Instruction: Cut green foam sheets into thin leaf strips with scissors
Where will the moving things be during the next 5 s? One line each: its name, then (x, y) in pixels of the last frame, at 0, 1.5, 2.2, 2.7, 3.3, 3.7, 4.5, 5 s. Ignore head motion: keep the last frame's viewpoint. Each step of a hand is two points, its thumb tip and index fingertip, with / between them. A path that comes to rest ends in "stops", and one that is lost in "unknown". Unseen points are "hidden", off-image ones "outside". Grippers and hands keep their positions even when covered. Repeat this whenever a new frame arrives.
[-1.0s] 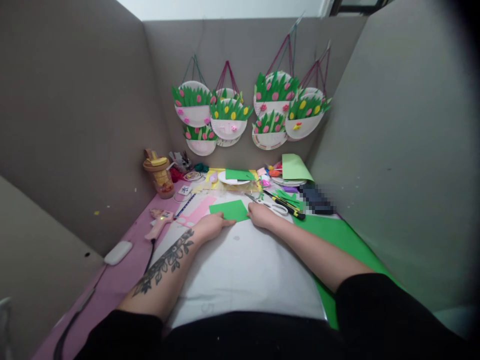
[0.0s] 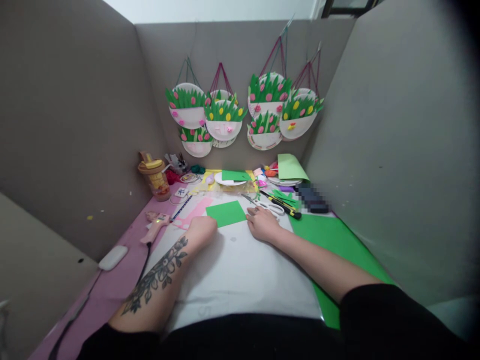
small green rectangular sheet: (226, 213) (225, 208) (225, 207) (225, 208) (220, 205) (220, 207) (217, 205) (216, 204)
right hand: (249, 221)/(247, 221) (239, 225)/(232, 220) (243, 222)/(242, 220) (244, 221)/(241, 221) (239, 222)/(234, 214) (238, 226)/(233, 216) (227, 229)/(223, 218) (236, 224)/(233, 216)

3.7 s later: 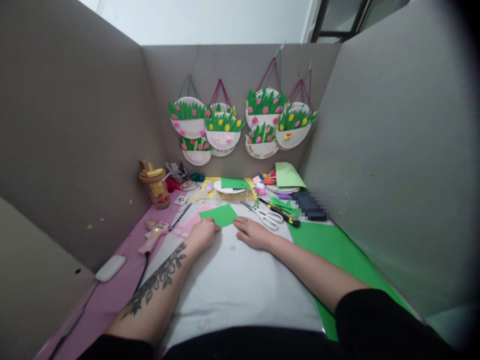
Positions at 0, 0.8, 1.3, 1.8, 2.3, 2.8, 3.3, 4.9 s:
left hand: (214, 232)/(219, 235) (216, 231)/(219, 232) (224, 228)/(228, 221) (246, 208)/(241, 199) (236, 220)/(231, 212) (218, 247)/(211, 226) (215, 243)/(210, 232) unknown
right hand: (236, 234)/(231, 224) (225, 238)/(221, 226) (235, 232)/(232, 224) (238, 230)/(230, 220) (238, 229)/(232, 222) (239, 229)/(232, 222) (211, 241)/(205, 230) (224, 260)/(209, 241)

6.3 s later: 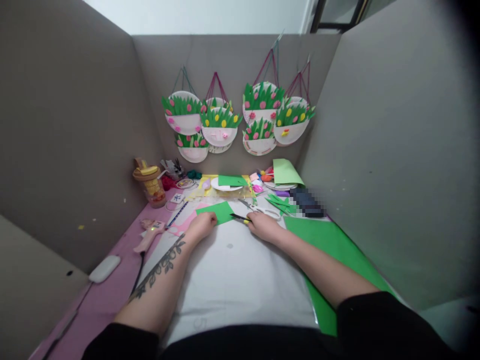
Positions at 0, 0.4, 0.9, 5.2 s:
black and yellow utility knife: (251, 222) (257, 218) (259, 218) (262, 227)
left hand: (213, 222)/(216, 224) (218, 223)/(223, 223) (220, 223)/(230, 221) (224, 220)/(219, 212)

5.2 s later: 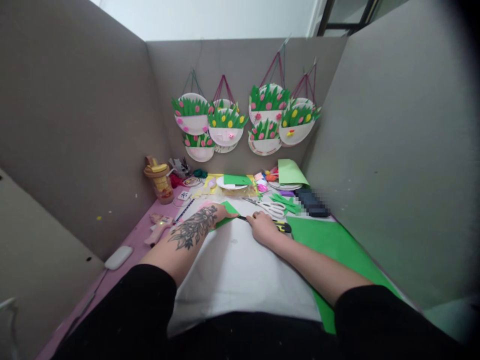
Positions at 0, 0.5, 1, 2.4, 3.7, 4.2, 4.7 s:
black and yellow utility knife: (266, 224) (266, 224) (265, 222) (260, 222) (244, 229) (254, 219) (259, 216)
right hand: (254, 224)/(248, 220) (254, 225)/(248, 220) (255, 224)/(247, 218) (250, 226)/(242, 221) (228, 235)/(222, 230) (243, 226)/(232, 219) (247, 216)/(241, 213)

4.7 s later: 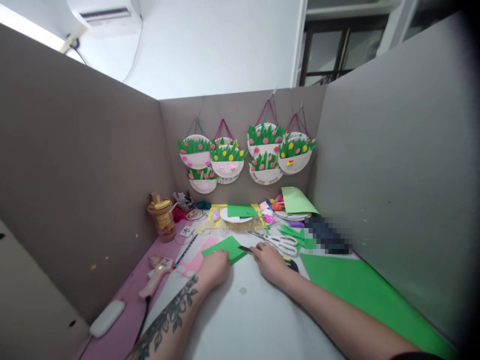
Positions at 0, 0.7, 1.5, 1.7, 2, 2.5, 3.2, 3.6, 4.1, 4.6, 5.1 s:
white-handled scissors: (278, 241) (278, 241) (278, 241) (278, 241) (278, 241) (278, 241) (279, 240) (276, 237) (254, 265) stops
thin green strip: hidden (257, 244) (229, 242) (228, 241) (210, 233) (214, 239) (212, 240) (217, 233) (212, 232) stops
left hand: (228, 258)/(227, 262) (241, 255)/(238, 264) (236, 243)/(231, 253) (245, 251)/(238, 260) (230, 240)/(226, 251) (231, 243)/(228, 253) (231, 242)/(228, 252) (237, 232)/(235, 237) (232, 234)/(229, 237) (235, 238)/(232, 238) (234, 240)/(233, 239)
right hand: (256, 255)/(250, 250) (257, 238)/(263, 248) (249, 253)/(251, 256) (247, 256)/(250, 259) (253, 253)/(253, 257) unknown

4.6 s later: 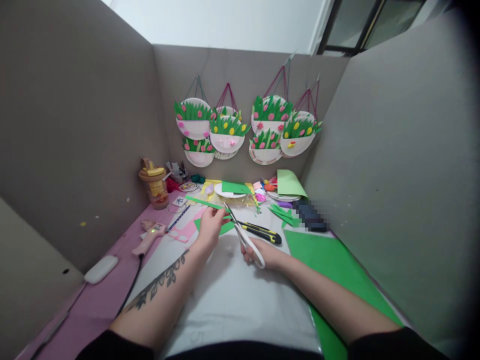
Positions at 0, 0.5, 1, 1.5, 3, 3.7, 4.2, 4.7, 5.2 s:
thin green strip: (205, 203) (206, 203) (206, 204) (208, 200) (212, 198) (213, 198) stops

